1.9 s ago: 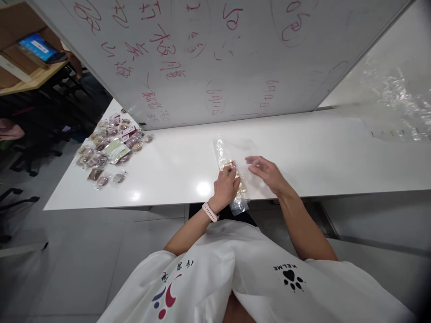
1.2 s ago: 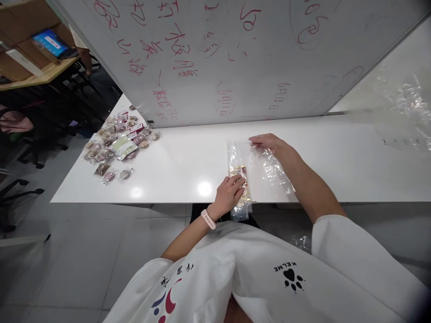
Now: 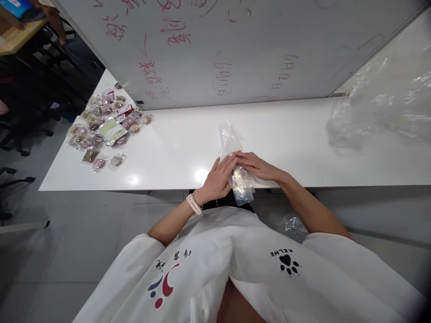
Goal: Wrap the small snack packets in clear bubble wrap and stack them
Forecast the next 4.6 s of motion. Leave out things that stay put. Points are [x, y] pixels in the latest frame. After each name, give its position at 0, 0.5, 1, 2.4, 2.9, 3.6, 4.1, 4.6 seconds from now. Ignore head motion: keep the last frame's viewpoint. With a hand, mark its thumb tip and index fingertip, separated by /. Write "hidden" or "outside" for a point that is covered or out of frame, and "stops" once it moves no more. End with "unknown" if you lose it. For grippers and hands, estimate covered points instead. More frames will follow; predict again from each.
yellow snack packet: [241, 178] [238, 177] [229, 139] [388, 112] [369, 104] [344, 94] stops
clear plastic wrap sheet: [238, 166] [236, 165] [229, 140] [386, 112] [367, 105] [344, 96] stops
clear plastic wrap sheet: hidden hidden hidden hidden hidden [398, 115] [259, 146] [222, 155]
left hand: [230, 184]/[237, 162] [238, 182]/[236, 160] [227, 139]/[218, 131] [228, 144]/[227, 134] [231, 141]/[230, 136] [232, 140]/[233, 137] [226, 140]/[222, 134] [212, 159]/[219, 154]
right hand: [242, 168]/[232, 164] [241, 177]/[231, 167] [232, 139]/[238, 144] [387, 107]/[406, 104] unknown

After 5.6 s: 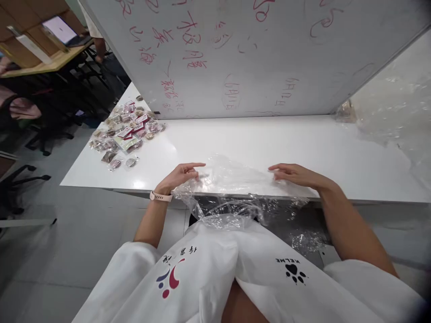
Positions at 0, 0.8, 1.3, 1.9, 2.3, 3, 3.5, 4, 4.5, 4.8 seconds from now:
clear plastic wrap sheet: [239, 187] [234, 171] [247, 164] [244, 159] [244, 159] [244, 159] [239, 160] [233, 156] stops
pair of pink and grey snack packets: [123, 163] [123, 163] [123, 163] [123, 163] [141, 164] [246, 156] [242, 168] [242, 168] [235, 168] [230, 167]
left hand: [200, 174]/[205, 168] [229, 170]/[229, 155] [231, 183]/[231, 165] [135, 155]/[119, 151] [149, 166]/[143, 161] [247, 159]/[252, 159] [218, 194]/[220, 183] [231, 194]/[233, 187] [226, 174]/[230, 168] [220, 165]/[221, 163]
right hand: [274, 175]/[268, 173] [276, 153]/[269, 164] [270, 122]/[267, 120] [238, 162]/[234, 154] [238, 156]/[236, 148] [251, 137]/[249, 131] [276, 196]/[271, 206] [249, 156]/[246, 162] [242, 172]/[235, 164] [236, 164]/[238, 165]

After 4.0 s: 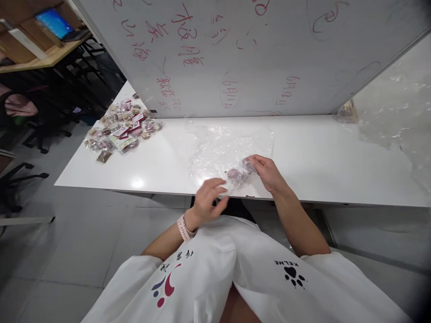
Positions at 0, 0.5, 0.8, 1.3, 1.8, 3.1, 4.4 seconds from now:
pair of pink and grey snack packets: [234, 174] [232, 169] [227, 168] [230, 168] [229, 164] [235, 167] [224, 158]
left hand: [227, 197]/[229, 190] [224, 175]/[227, 168] [217, 165]/[219, 163] [225, 168]/[222, 165] [234, 176]/[233, 159] [236, 180]/[239, 164] [225, 158]/[225, 154]
right hand: [247, 157]/[243, 163] [240, 173]/[233, 164] [234, 165]/[236, 165] [237, 171]/[236, 169] [264, 156]/[263, 158] [232, 175]/[225, 172] [228, 157]/[227, 159]

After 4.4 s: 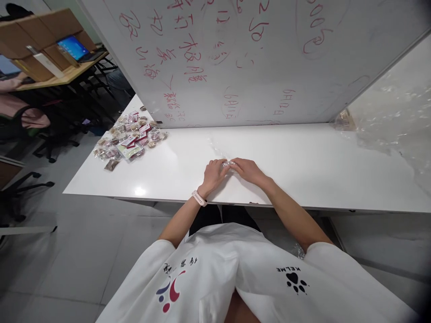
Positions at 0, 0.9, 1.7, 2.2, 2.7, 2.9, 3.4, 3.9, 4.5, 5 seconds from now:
clear plastic wrap sheet: [226, 161] [238, 157] [303, 142] [347, 114] [344, 121] stops
pair of pink and grey snack packets: [228, 165] [239, 156] [306, 141] [349, 111] [348, 115] [348, 115] hidden hidden hidden hidden
clear plastic wrap sheet: hidden hidden hidden hidden hidden outside [317, 147] [230, 167] [239, 171] [240, 168]
left hand: [228, 165]/[228, 161] [231, 162]/[238, 154] [227, 181]/[230, 168] [225, 183]/[231, 167] [226, 182]/[231, 168] [227, 182]/[231, 169] [229, 179]/[227, 167] [203, 166]/[199, 162] [193, 144]/[194, 136] [180, 143]/[177, 137]
right hand: [231, 164]/[230, 166] [236, 158]/[233, 151] [306, 143]/[310, 135] [347, 110]/[348, 106] [425, 128]/[416, 120] [389, 130]/[392, 126] [276, 163]/[272, 160] [261, 165]/[273, 156] [286, 176]/[283, 174] [239, 159]/[238, 151]

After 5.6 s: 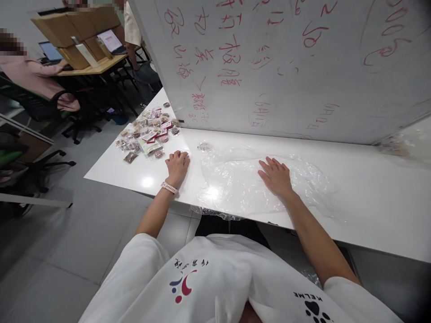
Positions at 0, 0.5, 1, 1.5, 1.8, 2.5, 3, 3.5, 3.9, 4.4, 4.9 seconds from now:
clear plastic wrap sheet: [263, 182] [263, 182] [267, 185] [277, 182] [280, 182] [275, 180] [263, 177] [254, 182] [251, 181] [257, 184] [230, 179]
pair of brown and red snack packets: [181, 157] [216, 160] [254, 188] [253, 191] [256, 187] [260, 186] [255, 183] [253, 185] [256, 186] [252, 189] [247, 191]
left hand: [188, 159]/[188, 154] [221, 160]/[223, 157] [244, 221]/[252, 202] [239, 166]/[236, 172] [252, 158]/[258, 157] [259, 187]/[256, 185] [256, 182]/[255, 179] [248, 180]/[243, 178] [256, 191]/[260, 186] [259, 194]/[261, 190] [253, 198]/[253, 198]
right hand: [260, 171]/[259, 163] [263, 170]/[260, 162] [264, 176]/[257, 170] [255, 200]/[248, 181] [263, 189]/[249, 182] [270, 195]/[264, 183] [258, 190]/[255, 178] [262, 184]/[262, 181] [266, 190]/[264, 183] [355, 223]/[350, 217] [250, 194]/[239, 188]

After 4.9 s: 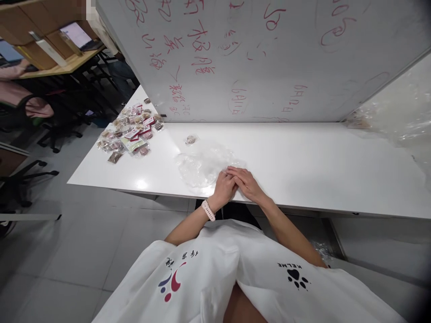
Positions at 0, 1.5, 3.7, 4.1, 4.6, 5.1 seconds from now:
clear plastic wrap sheet: [215, 168] [234, 173] hidden [360, 120] stops
pair of brown and red snack packets: [232, 177] [234, 179] hidden [360, 120] stops
clear plastic wrap sheet: hidden hidden outside outside [396, 170] [233, 166]
left hand: [238, 182]/[238, 183] [233, 179]/[231, 180] [223, 182]/[225, 169] [223, 182]/[225, 168] [225, 180]/[224, 171] [221, 161]/[221, 152]
right hand: [234, 178]/[223, 174] [240, 181]/[236, 176] unknown

